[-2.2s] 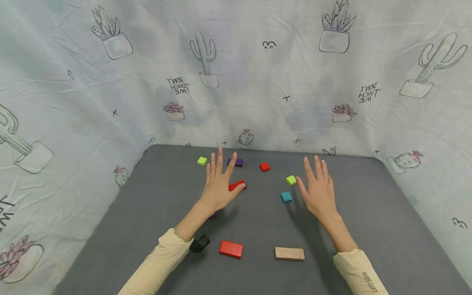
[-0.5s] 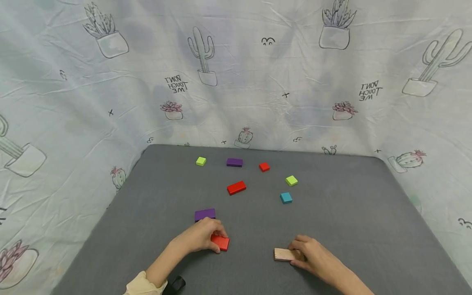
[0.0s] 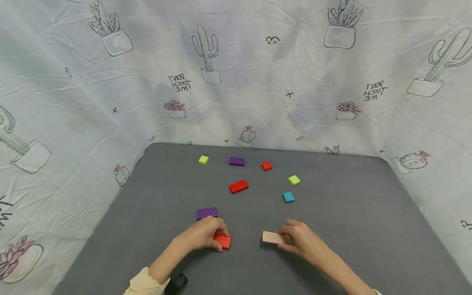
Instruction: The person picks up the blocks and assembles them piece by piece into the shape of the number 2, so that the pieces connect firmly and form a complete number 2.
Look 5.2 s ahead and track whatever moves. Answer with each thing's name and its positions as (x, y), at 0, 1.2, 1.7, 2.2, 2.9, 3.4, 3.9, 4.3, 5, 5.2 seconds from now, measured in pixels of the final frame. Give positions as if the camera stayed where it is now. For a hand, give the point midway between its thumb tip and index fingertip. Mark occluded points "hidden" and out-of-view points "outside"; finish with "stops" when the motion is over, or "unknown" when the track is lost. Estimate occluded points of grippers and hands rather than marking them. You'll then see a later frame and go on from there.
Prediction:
natural wooden plank block: (276, 238) (256, 242) (250, 242) (245, 243) (244, 243) (239, 243) stops
left hand: (223, 247) (223, 247) (222, 247) (222, 247) (222, 248) (222, 248) (221, 246) (222, 245) (200, 201) (201, 204)
right hand: (276, 245) (256, 247) (250, 248) (244, 248) (238, 250) (228, 251) stops

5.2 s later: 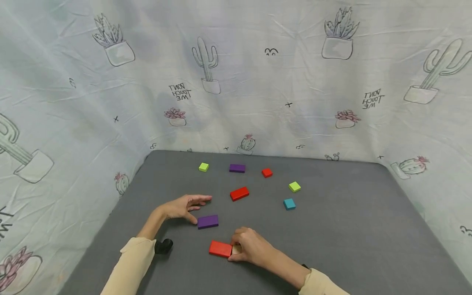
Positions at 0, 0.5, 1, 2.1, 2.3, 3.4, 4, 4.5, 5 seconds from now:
purple rectangular block: (208, 221) (214, 220) (216, 219) (225, 229) stops
left hand: (201, 212) (210, 220) (214, 223) (223, 232) (223, 232) (222, 234) (222, 232) (222, 243) (222, 236)

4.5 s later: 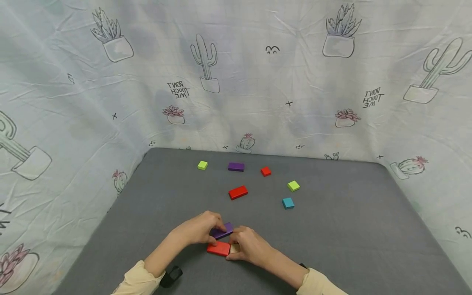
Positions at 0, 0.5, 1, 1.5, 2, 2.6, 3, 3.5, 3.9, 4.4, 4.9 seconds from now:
teal square block: (288, 203) (288, 203) (288, 203) (288, 203) (288, 203) (288, 203) (288, 203) (288, 203) (288, 203) (282, 198) (256, 201)
right hand: (226, 257) (226, 256) (226, 256) (226, 257) (224, 256) (241, 257) (240, 259) (240, 257) (281, 202) (281, 200) (254, 204)

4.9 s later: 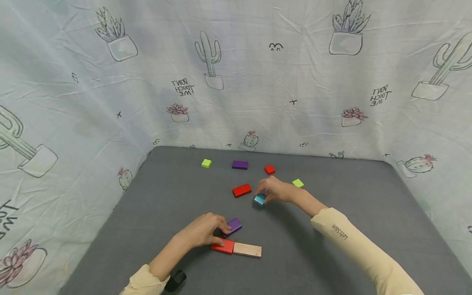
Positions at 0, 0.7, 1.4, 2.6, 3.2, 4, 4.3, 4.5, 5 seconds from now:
teal square block: (260, 199) (249, 209) (248, 213) (243, 217) stops
lime green square block: (298, 184) (298, 184) (298, 184) (298, 184) (298, 184) (294, 183) (282, 183) (274, 185) (259, 193)
right hand: (258, 202) (246, 212) (244, 216) (240, 219) (290, 186) (293, 185) (281, 185) (272, 187) (256, 196)

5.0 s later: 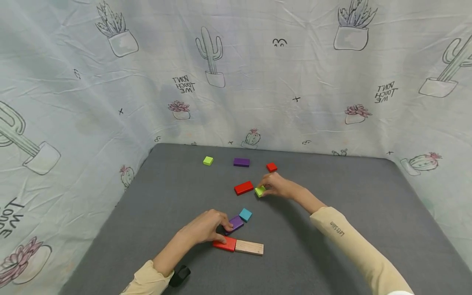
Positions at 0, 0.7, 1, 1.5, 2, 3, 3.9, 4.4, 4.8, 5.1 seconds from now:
lime green square block: (260, 191) (251, 199) (251, 204) stops
small red square block: (271, 167) (271, 167) (271, 167) (271, 167) (271, 167) (272, 169) (258, 182) (255, 182) (255, 183) (258, 184)
right hand: (258, 194) (248, 202) (247, 208) (245, 208) (252, 191) (270, 170) (255, 185) stops

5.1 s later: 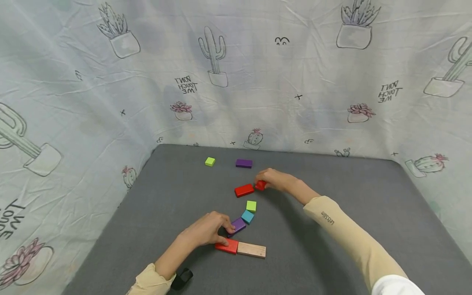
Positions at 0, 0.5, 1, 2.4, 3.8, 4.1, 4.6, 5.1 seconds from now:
small red square block: (261, 185) (265, 184) (259, 195) (255, 196) stops
red rectangular block: (244, 190) (244, 190) (244, 190) (244, 190) (249, 176) (250, 179) (249, 182) (246, 183)
right hand: (257, 188) (262, 187) (255, 198) (254, 199) (247, 178) (248, 181) (250, 185) (246, 186)

